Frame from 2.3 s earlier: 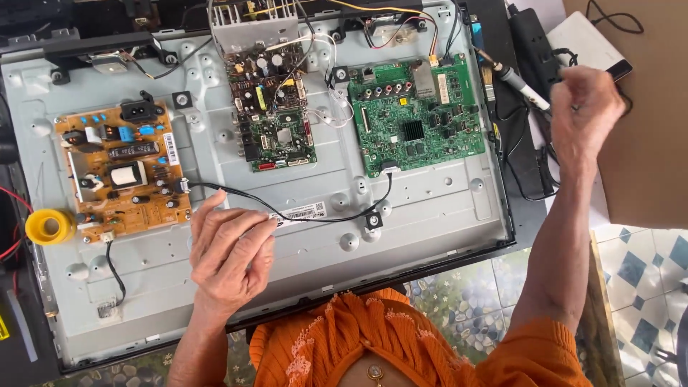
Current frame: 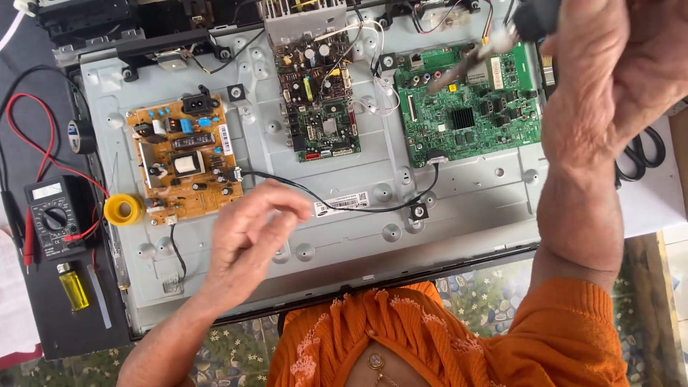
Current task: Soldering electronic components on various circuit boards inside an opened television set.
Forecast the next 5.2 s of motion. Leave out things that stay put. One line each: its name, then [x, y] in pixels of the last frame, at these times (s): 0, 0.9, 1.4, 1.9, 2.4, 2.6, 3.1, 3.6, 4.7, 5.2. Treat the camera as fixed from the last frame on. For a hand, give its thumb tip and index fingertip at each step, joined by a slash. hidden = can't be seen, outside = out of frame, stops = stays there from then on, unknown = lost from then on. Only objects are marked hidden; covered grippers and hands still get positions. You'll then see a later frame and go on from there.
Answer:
grey soldering iron: hidden [477, 91] [624, 77] [656, 100] [527, 130] [491, 133] [455, 144] [435, 88] [419, 58] [407, 51]
left hand: [291, 217]/[306, 212] [363, 126]/[345, 98] [346, 231]/[341, 202] [321, 206]/[326, 214] [219, 185]/[198, 163] [173, 174]/[138, 151] [179, 167]/[158, 158] [144, 156]/[126, 143] [419, 339]/[382, 337] unknown

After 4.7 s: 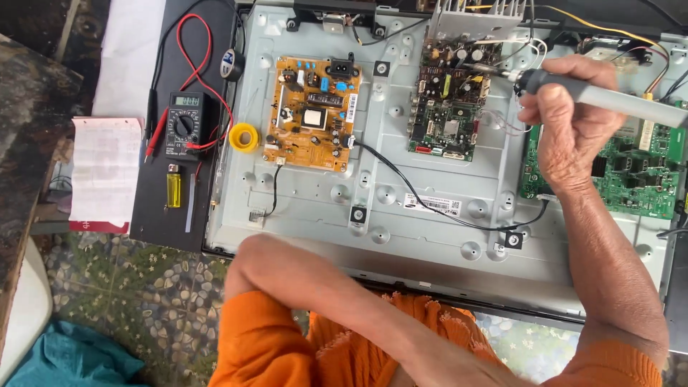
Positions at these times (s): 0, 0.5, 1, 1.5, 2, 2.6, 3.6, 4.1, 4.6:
grey soldering iron: [586, 92] [576, 82] [622, 81] outside [562, 94] [522, 113] [508, 127] [526, 130] [639, 89]
right hand: [557, 85]/[558, 68] [537, 74]/[542, 57] [590, 72]/[578, 65] [644, 64]/[639, 47] [507, 96]/[509, 84] [477, 114]/[489, 95] [469, 121]/[478, 103] [483, 122]/[494, 104] [618, 80]/[591, 77]

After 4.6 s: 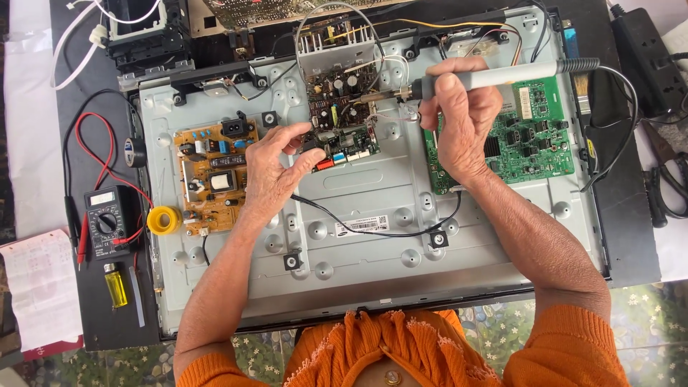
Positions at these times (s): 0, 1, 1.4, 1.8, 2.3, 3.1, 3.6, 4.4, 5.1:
grey soldering iron: [471, 78] [393, 151] [386, 162] [387, 156] [390, 152] [389, 155] [394, 149] [397, 147] [401, 142]
left hand: [320, 153]/[310, 130] [334, 177]/[318, 125] stops
right hand: [448, 77]/[434, 76] [358, 150]/[356, 132] [358, 158]/[353, 143] [358, 154]/[354, 139] [357, 150]/[355, 136] [358, 152]/[356, 139] [360, 147]/[359, 135] [363, 145]/[365, 133] [366, 141]/[368, 129]

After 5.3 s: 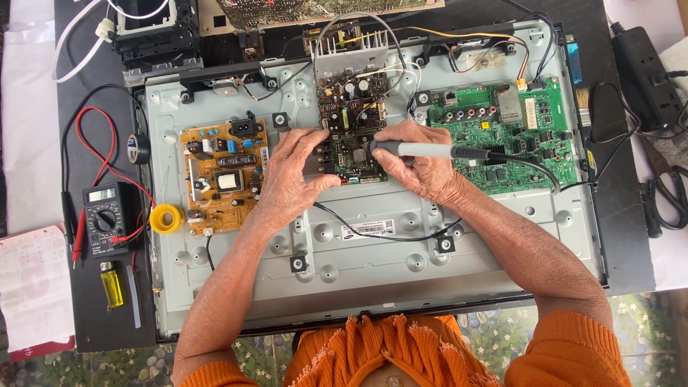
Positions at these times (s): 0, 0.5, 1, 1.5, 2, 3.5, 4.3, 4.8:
grey soldering iron: [411, 148] [414, 148] [415, 148] [416, 144] [419, 143] [571, 41] [574, 73] [575, 74]
right hand: [376, 149]/[378, 136] [377, 151]/[380, 140] [376, 153]/[379, 142] [379, 151]/[378, 142] [382, 151]/[384, 141] [573, 55]/[547, 39] [551, 70]/[539, 78] [541, 77]/[534, 83]

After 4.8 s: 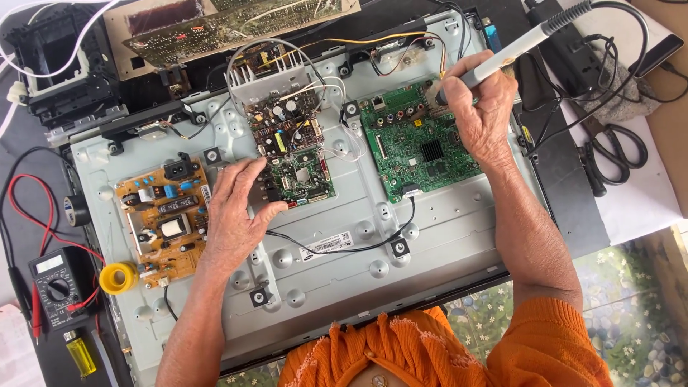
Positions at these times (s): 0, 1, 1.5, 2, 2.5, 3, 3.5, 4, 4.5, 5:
grey soldering iron: [484, 70] [469, 79] [475, 74] [474, 73] [473, 75] [483, 74] [487, 72] [489, 69] [487, 70] [483, 69]
right hand: [454, 77]/[451, 83] [442, 84]/[435, 93] [446, 80]/[441, 87] [448, 78]/[445, 84] [449, 80]/[446, 83] [455, 79]/[450, 86] [458, 79]/[455, 85] [457, 78]/[454, 84] stops

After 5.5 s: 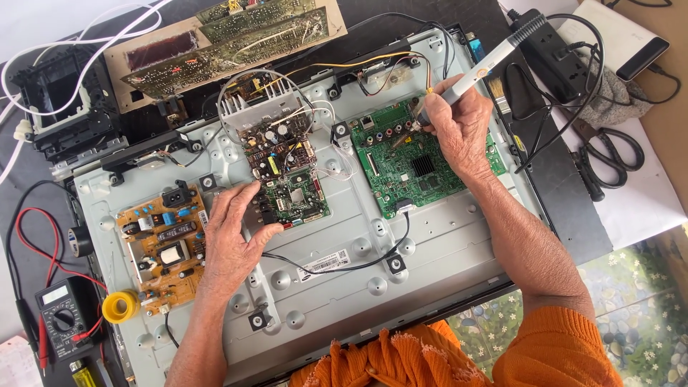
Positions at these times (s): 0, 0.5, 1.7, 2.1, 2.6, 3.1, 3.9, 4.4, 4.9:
grey soldering iron: [461, 86] [462, 85] [473, 83] [469, 83] [469, 83] [474, 82] [474, 81] [470, 82] [468, 84]
right hand: [429, 94]/[430, 102] [429, 94]/[429, 103] [447, 93]/[445, 100] [442, 94]/[440, 100] [442, 96]/[439, 102] [447, 93]/[446, 97] [446, 95]/[445, 99] [442, 96]/[440, 103] [442, 96]/[439, 103]

